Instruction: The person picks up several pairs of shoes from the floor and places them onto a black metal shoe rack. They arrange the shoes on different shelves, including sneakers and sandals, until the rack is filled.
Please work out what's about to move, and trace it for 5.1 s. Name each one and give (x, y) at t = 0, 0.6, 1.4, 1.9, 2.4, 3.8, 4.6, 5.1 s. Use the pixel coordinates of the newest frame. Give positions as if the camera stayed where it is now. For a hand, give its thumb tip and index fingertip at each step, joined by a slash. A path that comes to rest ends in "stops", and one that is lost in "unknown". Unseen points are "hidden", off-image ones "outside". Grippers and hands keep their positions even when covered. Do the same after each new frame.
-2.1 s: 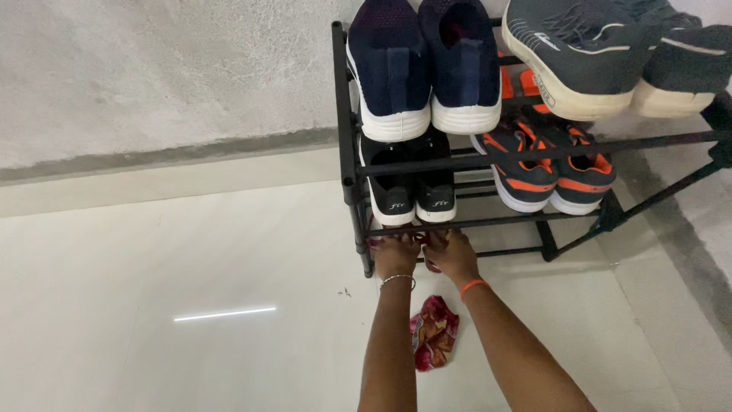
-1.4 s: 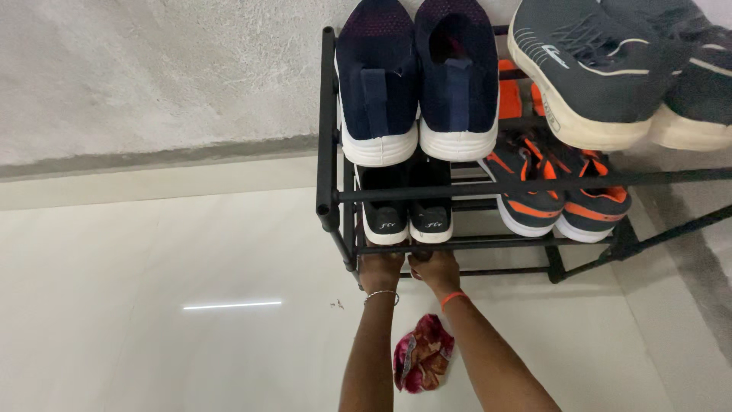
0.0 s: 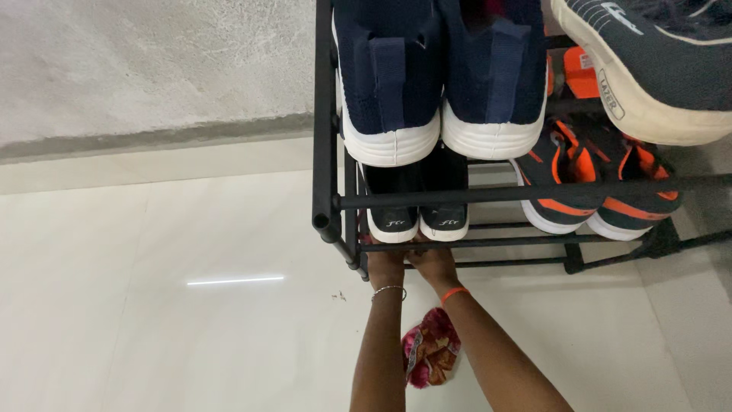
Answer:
left hand: (406, 244)/(378, 228) (408, 244)/(384, 231) (403, 244)/(376, 225) (406, 251)/(398, 244) (403, 249)/(385, 231) (402, 250)/(383, 231) (399, 257)/(394, 242) (407, 255)/(399, 241)
right hand: (404, 251)/(405, 236) (405, 255)/(410, 240) (404, 248)/(408, 239) (410, 252)/(415, 238) (408, 249)/(413, 238) (412, 259)/(415, 240) (414, 269)/(420, 234) (410, 268)/(420, 234)

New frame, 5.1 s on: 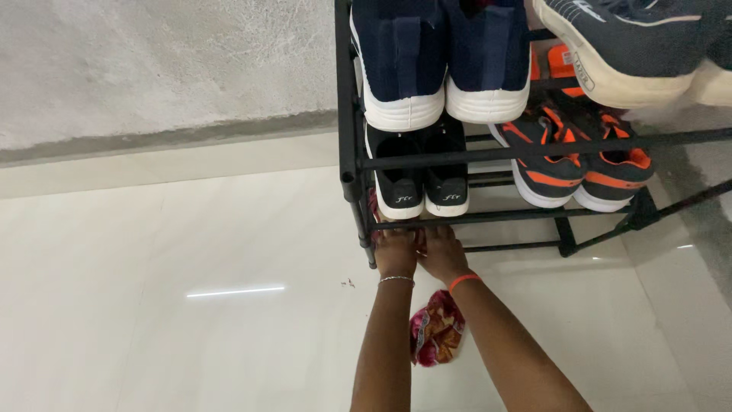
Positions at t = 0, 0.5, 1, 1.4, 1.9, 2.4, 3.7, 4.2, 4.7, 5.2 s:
maroon strappy sandal: (376, 214) (384, 235) stops
left hand: (411, 241)/(404, 229) (434, 261)/(427, 224) (471, 275)/(474, 239) (558, 347)/(562, 288) outside outside outside outside outside outside
right hand: (415, 252)/(423, 220) (432, 261)/(441, 227) (475, 291)/(482, 252) (553, 341)/(578, 301) outside outside outside outside outside outside

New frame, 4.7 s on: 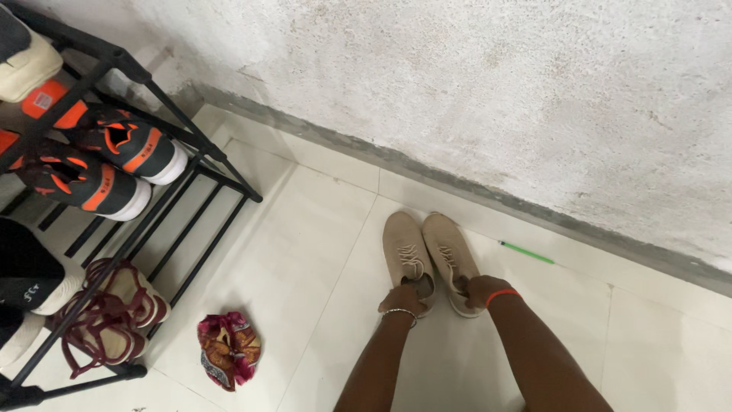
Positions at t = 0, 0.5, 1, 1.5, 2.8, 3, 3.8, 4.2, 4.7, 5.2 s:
beige lace-up sneaker: (407, 255) (410, 253) (401, 254) (403, 253) (304, 237) (270, 235) (191, 244) (175, 244) (166, 239) (183, 233)
beige lace-up sneaker: (451, 256) (449, 256) (439, 256) (440, 256) (313, 252) (268, 251) (120, 268) (85, 262) (100, 239) (169, 205)
left hand: (426, 309)/(411, 291) (426, 303)/(418, 291) (414, 306)/(405, 292) (407, 308)/(402, 291) (331, 270)/(313, 257) (297, 268)/(280, 255) (242, 259)/(233, 260) (228, 253)/(220, 259) (213, 253)/(203, 256) (217, 252)/(205, 254)
right hand: (470, 306)/(477, 298) (474, 297)/(477, 297) (447, 298)/(452, 291) (455, 309)/(457, 298) (358, 265)/(372, 254) (333, 262)/(344, 248) (264, 253)/(269, 239) (250, 241)/(250, 227) (237, 230)/(238, 219) (242, 229)/(243, 221)

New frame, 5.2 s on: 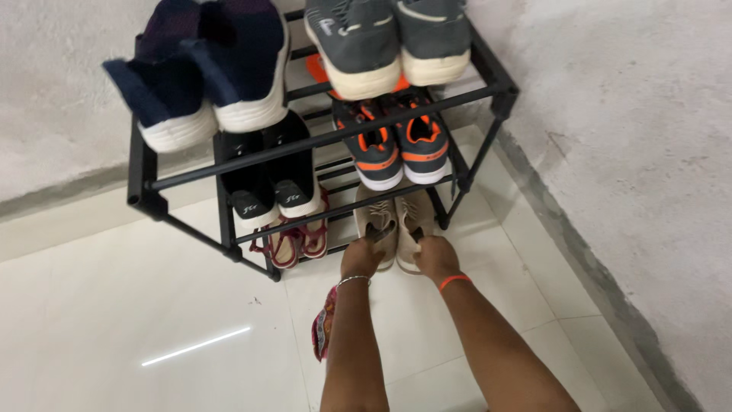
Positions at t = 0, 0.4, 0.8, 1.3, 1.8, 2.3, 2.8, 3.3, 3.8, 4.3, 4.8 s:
beige lace-up sneaker: (376, 222) (377, 226) (379, 215) (375, 214) (373, 215) (373, 213) (373, 216) (371, 208) stops
beige lace-up sneaker: (415, 223) (417, 224) (420, 216) (412, 212) (410, 214) (410, 212) (410, 215) (408, 210) stops
left hand: (384, 255)/(373, 247) (387, 255)/(377, 244) (391, 242)/(378, 240) (388, 241)/(377, 238) (386, 243)/(374, 238) (385, 251)/(373, 232) (380, 248)/(371, 235) (377, 235)/(372, 224) (374, 230)/(365, 204) (375, 230)/(369, 214) (381, 231)/(365, 206)
right hand: (416, 255)/(420, 248) (422, 249)/(425, 242) (422, 239)/(425, 232) (417, 237)/(421, 231) (414, 238)/(416, 233) (420, 243)/(417, 228) (420, 239)/(418, 229) (416, 227)/(417, 220) (412, 222)/(413, 215) (408, 216)/(406, 205) (403, 220)/(407, 193)

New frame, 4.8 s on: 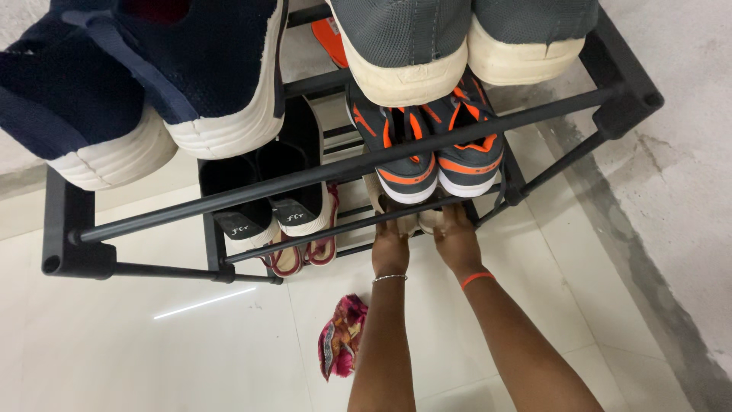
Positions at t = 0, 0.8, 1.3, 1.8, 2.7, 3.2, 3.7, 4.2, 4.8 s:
left hand: (405, 237)/(388, 205) (415, 245)/(401, 203) (411, 252)/(403, 208) (394, 257)/(388, 212) (401, 240)/(383, 206) (400, 238)/(388, 211) (391, 228)/(389, 211) (405, 229)/(390, 203) (422, 254)/(398, 209)
right hand: (435, 229)/(444, 196) (428, 240)/(435, 199) (415, 251)/(413, 207) (407, 257)/(408, 213) (429, 239)/(441, 194) (430, 228)/(437, 202) (438, 223)/(445, 202) (431, 231)/(435, 196) (429, 239)/(438, 202)

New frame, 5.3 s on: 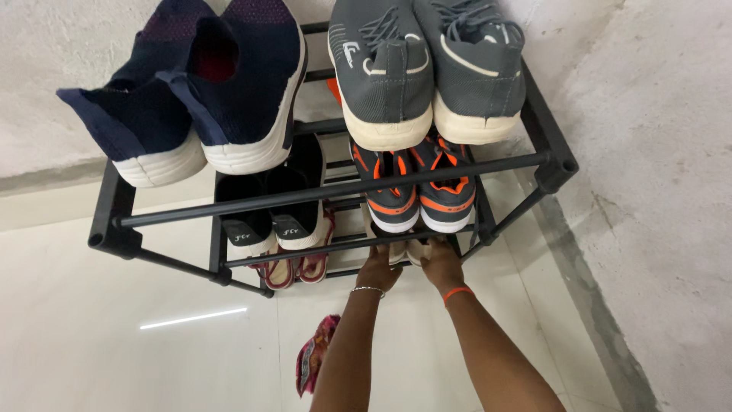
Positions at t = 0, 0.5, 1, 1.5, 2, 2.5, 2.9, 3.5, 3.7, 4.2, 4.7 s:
beige lace-up sneaker: (387, 237) (381, 238) (371, 229) (370, 240) (377, 239) (368, 239) (366, 233) (368, 226) (367, 226) (360, 233) (360, 236)
beige lace-up sneaker: (424, 244) (420, 245) (414, 241) (416, 245) (420, 248) (413, 249) (410, 247) (409, 244) (408, 245) (403, 249) (401, 252)
left hand: (399, 270)/(383, 233) (399, 267)/(382, 232) (384, 274)/(383, 234) (383, 274)/(384, 241) (388, 271)/(384, 234) (381, 274)/(382, 238) (376, 273)/(376, 238) (382, 255)/(378, 249) (382, 254)/(381, 248) (375, 273)/(367, 240) (326, 295)/(311, 260)
right hand: (422, 259)/(429, 239) (420, 257)/(425, 239) (406, 261)/(421, 233) (412, 257)/(427, 229) (418, 267)/(420, 240) (412, 264)/(413, 241) (412, 263)/(416, 243) (414, 254)/(421, 236) (408, 255)/(416, 237) (388, 274)/(401, 249) (322, 303)/(325, 277)

